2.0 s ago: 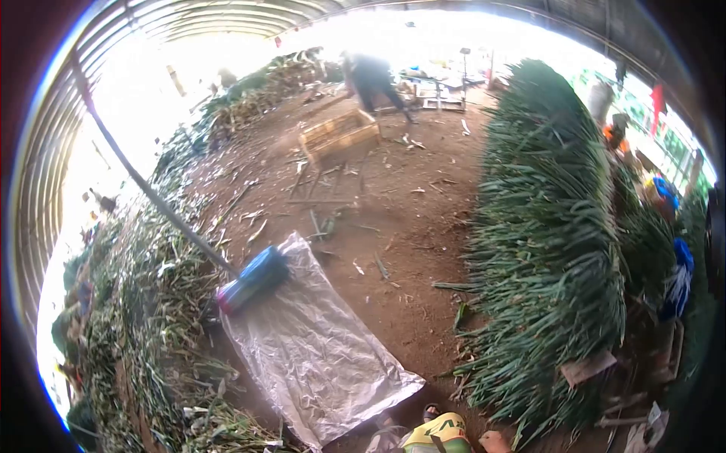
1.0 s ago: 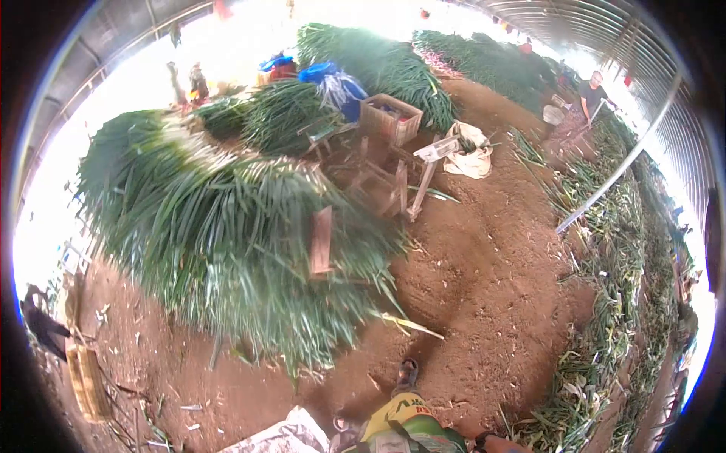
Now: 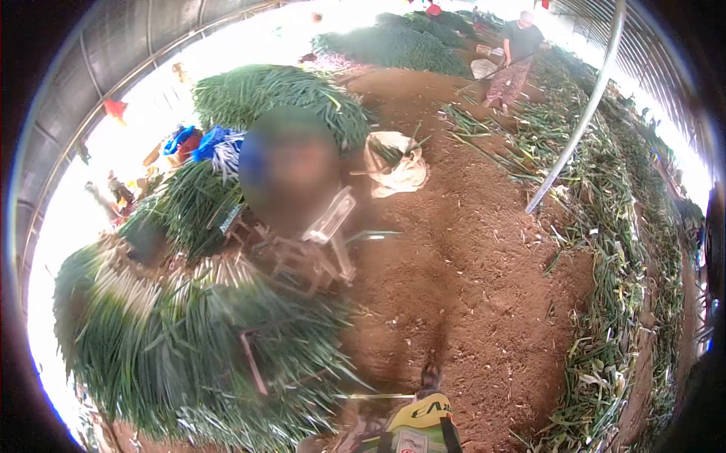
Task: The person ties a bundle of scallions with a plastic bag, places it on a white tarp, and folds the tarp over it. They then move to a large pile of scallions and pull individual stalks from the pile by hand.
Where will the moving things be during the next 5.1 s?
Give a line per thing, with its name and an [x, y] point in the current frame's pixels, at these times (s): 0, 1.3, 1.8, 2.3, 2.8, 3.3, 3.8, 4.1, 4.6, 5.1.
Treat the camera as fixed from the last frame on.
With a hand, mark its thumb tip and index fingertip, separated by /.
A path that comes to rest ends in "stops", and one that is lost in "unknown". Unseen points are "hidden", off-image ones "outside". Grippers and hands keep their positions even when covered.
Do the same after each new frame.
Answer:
left hand: [323, 440]/[325, 435] [376, 254]/[375, 262] [382, 204]/[384, 210] [340, 167]/[343, 173] [329, 151]/[333, 158] [313, 165]/[318, 168] [292, 146]/[295, 149] [287, 145]/[292, 147] [287, 150]/[289, 152] [262, 165]/[265, 166]
right hand: [464, 443]/[469, 442] [470, 223]/[472, 226] [425, 137]/[425, 139] [393, 133]/[393, 136] [319, 119]/[319, 122] [280, 137]/[283, 138] [242, 161]/[243, 162] [231, 175]/[231, 175] [235, 200]/[234, 201] [220, 260]/[220, 262]

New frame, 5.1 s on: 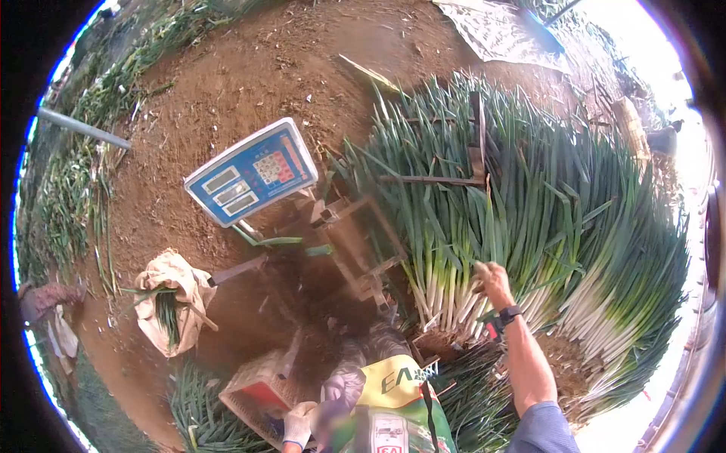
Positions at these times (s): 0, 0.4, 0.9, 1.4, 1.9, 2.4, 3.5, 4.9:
rusty metal rack extension with two prongs: [478, 145] [478, 145] [478, 145] [478, 145] [478, 145] [478, 145] [478, 145] [489, 100]
short green scallion leaf piece: [319, 250] [319, 250] [319, 250] [289, 265] [287, 246] [291, 314] hidden hidden
long bent scallion leaf: [270, 241] [270, 241] [270, 241] [270, 241] [270, 243] [279, 325] [154, 296] [154, 296]
left hand: [317, 410]/[314, 406] [314, 375]/[312, 370] [365, 368]/[358, 361] [348, 369]/[341, 365] [341, 372]/[333, 367] [343, 377]/[341, 374] [356, 371]/[352, 366] [363, 375]/[361, 374]
right hand: [478, 263]/[477, 269] [466, 214]/[470, 216] [320, 259]/[313, 253] [296, 256]/[294, 253] [285, 256]/[285, 250] [293, 337]/[292, 327] [418, 253]/[422, 249] [509, 110]/[508, 110]

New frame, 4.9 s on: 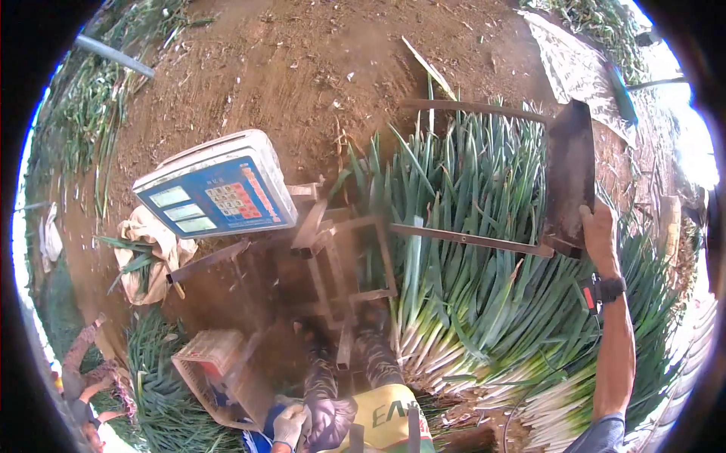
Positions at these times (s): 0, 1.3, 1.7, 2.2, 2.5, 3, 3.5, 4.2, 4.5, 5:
rusty metal rack extension with two prongs: [567, 179] [492, 272] [489, 277] [489, 279] [488, 281] [480, 276] [476, 268] [421, 270] stops
left hand: [305, 414]/[303, 410] [303, 422]/[300, 416] [304, 420]/[301, 415] [307, 418]/[303, 412] [307, 418]/[304, 412] [310, 415]/[307, 410] [309, 412]/[306, 408] [311, 410]/[308, 407] [305, 405]/[302, 399] [275, 384]/[275, 388]
right hand: [585, 207]/[583, 204] [503, 299]/[506, 292] [501, 305]/[504, 295] [498, 305]/[501, 298] [496, 308]/[499, 300] [492, 305]/[495, 295] [489, 297]/[492, 286] [436, 295]/[439, 290] [436, 300]/[441, 289] [406, 384]/[407, 378]

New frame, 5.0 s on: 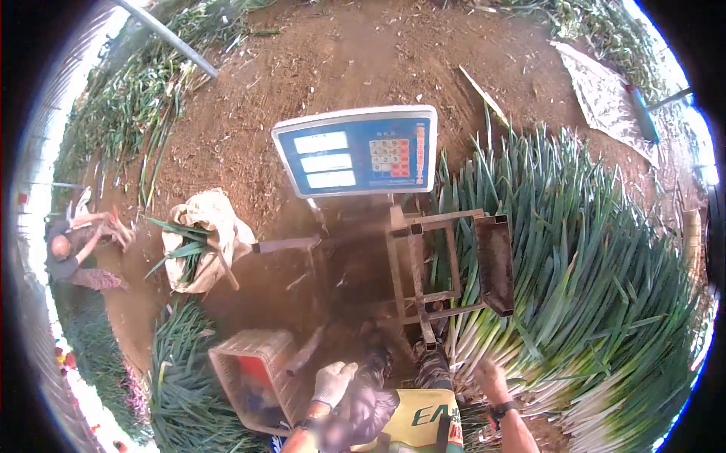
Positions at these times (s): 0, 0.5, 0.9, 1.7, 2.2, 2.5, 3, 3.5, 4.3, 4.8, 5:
single scallion stalk: hidden hidden hidden hidden hidden hidden [511, 376] [548, 405] hidden hidden hidden
left hand: [354, 368]/[350, 374] [359, 344]/[358, 338] [395, 376]/[396, 368] unknown
right hand: [479, 370]/[480, 365] [457, 407]/[457, 402] [438, 412]/[444, 404] unknown

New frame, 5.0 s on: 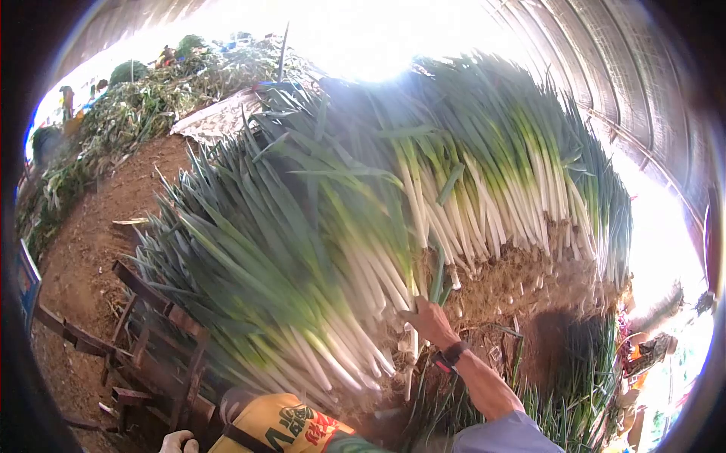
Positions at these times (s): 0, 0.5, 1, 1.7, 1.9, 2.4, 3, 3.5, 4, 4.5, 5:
bunch of scallions: [412, 198] [414, 185] [427, 156] [411, 250] [408, 252] [351, 270] [225, 349] [249, 324] [254, 330] [249, 330] [257, 331]
left hand: [192, 444]/[188, 433] [191, 445]/[188, 437] [190, 440]/[191, 432] [196, 449]/[195, 433] [195, 440]/[193, 427] [356, 376]/[349, 360] [307, 402]/[313, 402] [303, 373]/[300, 352] stops
right hand: [404, 311]/[417, 309] [416, 235]/[427, 223] [452, 216]/[452, 214] [413, 324]/[431, 306] [411, 327]/[420, 312] [369, 363]/[378, 352] outside/[313, 427] [433, 256]/[436, 232] [468, 238]/[464, 213] [449, 242]/[455, 227] [436, 304]/[442, 302]

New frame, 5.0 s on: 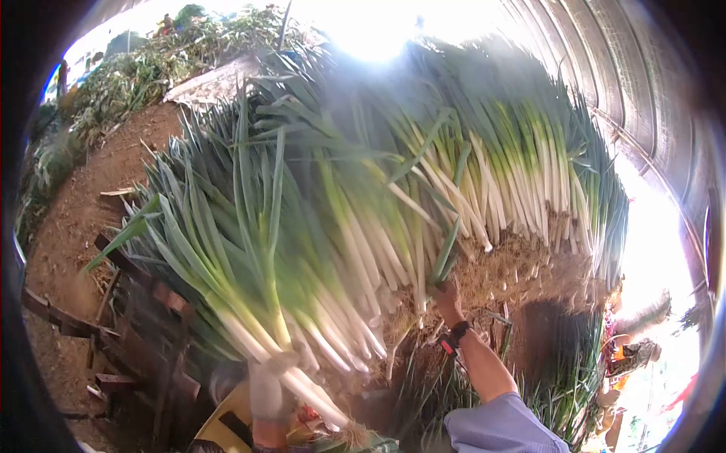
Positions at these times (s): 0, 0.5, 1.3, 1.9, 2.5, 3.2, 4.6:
single scallion stalk: [445, 258] [437, 280] [455, 319] [340, 317] [263, 253] hidden hidden
left hand: [296, 358]/[295, 335] [295, 357]/[294, 331] [302, 362]/[302, 341] [292, 361]/[294, 344] [281, 352]/[293, 346] [298, 349]/[296, 338] [296, 352]/[297, 346]
right hand: [431, 286]/[437, 284] [407, 337]/[406, 335] [449, 360]/[444, 357] [319, 362]/[329, 341] [269, 297]/[280, 275] [436, 237]/[434, 227] [325, 385]/[333, 373]

